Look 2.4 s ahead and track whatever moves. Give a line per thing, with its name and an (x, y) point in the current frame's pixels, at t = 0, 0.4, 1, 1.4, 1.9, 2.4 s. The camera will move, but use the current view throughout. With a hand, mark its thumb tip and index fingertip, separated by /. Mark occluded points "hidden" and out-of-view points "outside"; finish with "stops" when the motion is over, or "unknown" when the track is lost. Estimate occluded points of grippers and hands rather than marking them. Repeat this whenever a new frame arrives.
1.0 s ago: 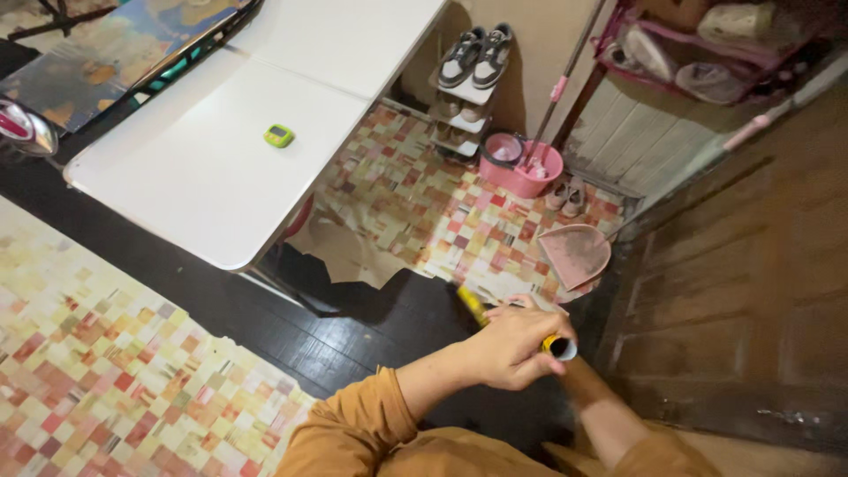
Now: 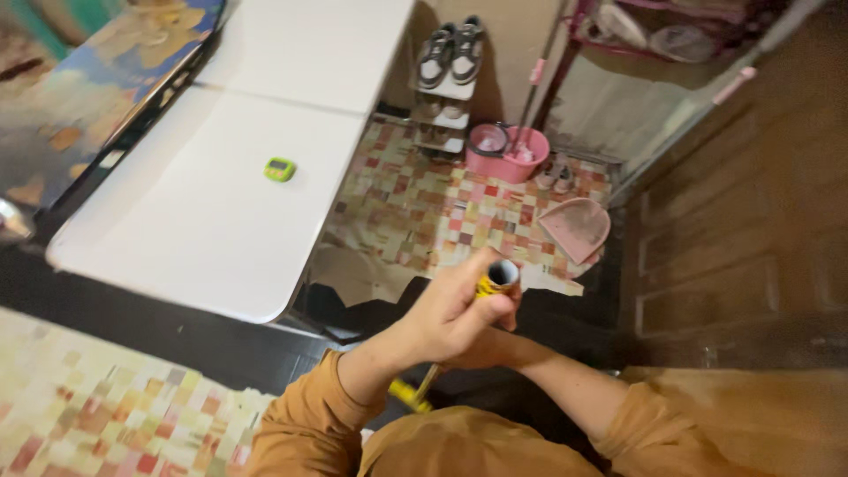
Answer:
broom with yellow patterned handle: (444, 358) (526, 313) (550, 282) (578, 248) (624, 243) (664, 195)
left hand: (510, 299)/(509, 290) (582, 330)/(579, 308) (558, 341)/(557, 321) (625, 267)/(622, 228) (607, 268)/(609, 252) (641, 218)/(637, 200)
right hand: (450, 328)/(449, 300) (528, 312)/(513, 298) (543, 294)/(540, 274) (612, 254)/(599, 194) (710, 156)/(700, 140) (758, 105)/(754, 101)

